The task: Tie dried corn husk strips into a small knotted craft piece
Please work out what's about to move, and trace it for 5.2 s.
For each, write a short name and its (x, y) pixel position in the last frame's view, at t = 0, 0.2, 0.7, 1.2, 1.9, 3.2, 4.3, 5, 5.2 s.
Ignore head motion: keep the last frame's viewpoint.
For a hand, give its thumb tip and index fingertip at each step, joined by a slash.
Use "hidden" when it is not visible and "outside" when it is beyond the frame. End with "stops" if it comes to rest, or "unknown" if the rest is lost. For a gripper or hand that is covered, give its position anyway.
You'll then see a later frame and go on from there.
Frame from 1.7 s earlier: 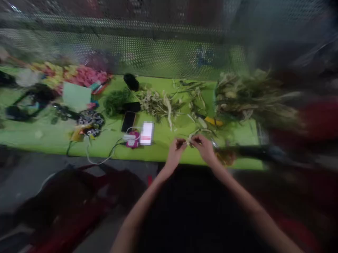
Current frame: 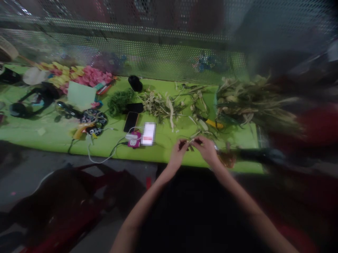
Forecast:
knotted corn husk bundle: (190, 143) (186, 144) (189, 144) (188, 142) (182, 138) (183, 147) (174, 145) (165, 148) (166, 146)
left hand: (187, 143)/(187, 142) (180, 138)/(181, 136) (189, 144)/(190, 148) (188, 144)/(188, 148) (183, 136)/(181, 140) (184, 148)/(184, 151) (174, 144)/(174, 145) (165, 146)/(166, 147) (165, 144)/(166, 144)
right hand: (192, 142)/(193, 143) (193, 140)/(193, 141) (191, 141)/(191, 143) (190, 141)/(190, 143) (186, 143)/(185, 146) (185, 145)/(185, 147) (212, 142)/(212, 138) (191, 130)/(190, 131) (210, 125)/(212, 125)

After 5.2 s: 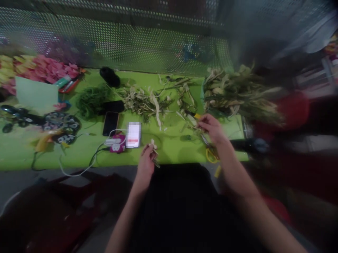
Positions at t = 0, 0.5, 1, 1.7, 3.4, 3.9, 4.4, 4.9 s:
knotted corn husk bundle: (154, 148) (174, 140) (187, 143) hidden (173, 134) (166, 137) (169, 136) (172, 138)
left hand: (153, 146)/(154, 146) (174, 141)/(176, 140) (189, 146)/(188, 146) unknown
right hand: (199, 122)/(201, 121) (199, 132)/(198, 128) (192, 137)/(191, 132) (210, 131)/(208, 131) (176, 132)/(176, 130) (174, 134)/(175, 135) (175, 134)/(176, 132) (175, 135)/(176, 137)

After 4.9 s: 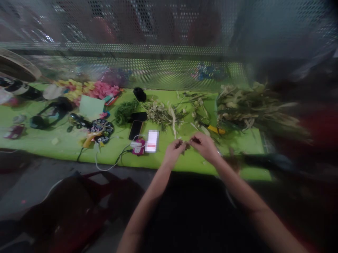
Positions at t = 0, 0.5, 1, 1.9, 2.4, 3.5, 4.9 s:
right hand: (188, 141)/(190, 144) (190, 146)/(189, 148) (189, 144)/(188, 145) (188, 147)/(188, 148) (191, 147)/(190, 151) (192, 144)/(192, 147) (192, 142)/(193, 146)

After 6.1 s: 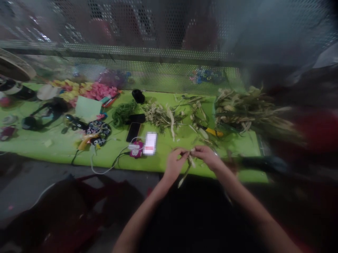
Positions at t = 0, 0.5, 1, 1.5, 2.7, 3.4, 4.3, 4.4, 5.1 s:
knotted corn husk bundle: (190, 160) (187, 177) (188, 179) (190, 179) (191, 178) (193, 178) (193, 177) (192, 176) (190, 178)
left hand: (188, 153)/(188, 154) (186, 166)/(185, 167) (189, 168)/(188, 168) (190, 167)/(189, 168) (189, 170)/(191, 167) (191, 169)/(192, 169) (190, 171)/(187, 173) stops
right hand: (189, 152)/(193, 156) (189, 167)/(191, 168) (194, 169)/(194, 170) (191, 159)/(188, 155) (195, 170)/(196, 172) (195, 170)/(194, 170) (199, 169)/(199, 169) (197, 167)/(198, 167) (195, 171)/(196, 172)

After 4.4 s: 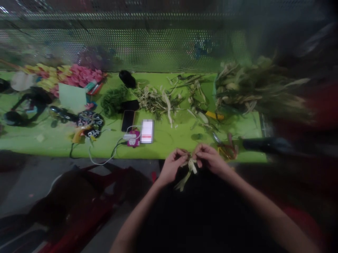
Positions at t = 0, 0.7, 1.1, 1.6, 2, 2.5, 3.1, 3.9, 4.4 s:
knotted corn husk bundle: (191, 163) (189, 165) (190, 164) (190, 164) (188, 164) (188, 164) (187, 162) (186, 151) (183, 139)
left hand: (187, 156)/(184, 158) (187, 156)/(184, 159) (190, 156)/(189, 156) (189, 154)/(190, 156) (187, 153)/(189, 155) (189, 152)/(190, 153) (186, 150)/(187, 152) (185, 138)/(185, 141) (181, 129)/(181, 132)
right hand: (196, 154)/(197, 154) (194, 159)/(195, 160) (192, 154)/(191, 155) (192, 151)/(189, 148) (190, 156)/(190, 154) (190, 155)/(191, 157) (189, 153)/(191, 155) (186, 142)/(187, 142) (185, 134)/(183, 130)

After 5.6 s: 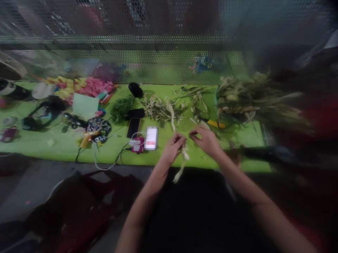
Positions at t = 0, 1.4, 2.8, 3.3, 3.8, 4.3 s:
knotted corn husk bundle: (184, 152) (187, 148) (189, 148) (189, 148) (189, 149) (186, 146)
left hand: (186, 138)/(183, 140) (185, 139)/(184, 139) (189, 144)/(188, 144) (190, 145)/(188, 143) (188, 143)/(188, 144) (180, 142)/(180, 144)
right hand: (192, 135)/(190, 135) (188, 141)/(188, 143) (190, 142)/(192, 144) (190, 142)/(192, 144) (190, 143)/(191, 145) (192, 144)/(193, 147)

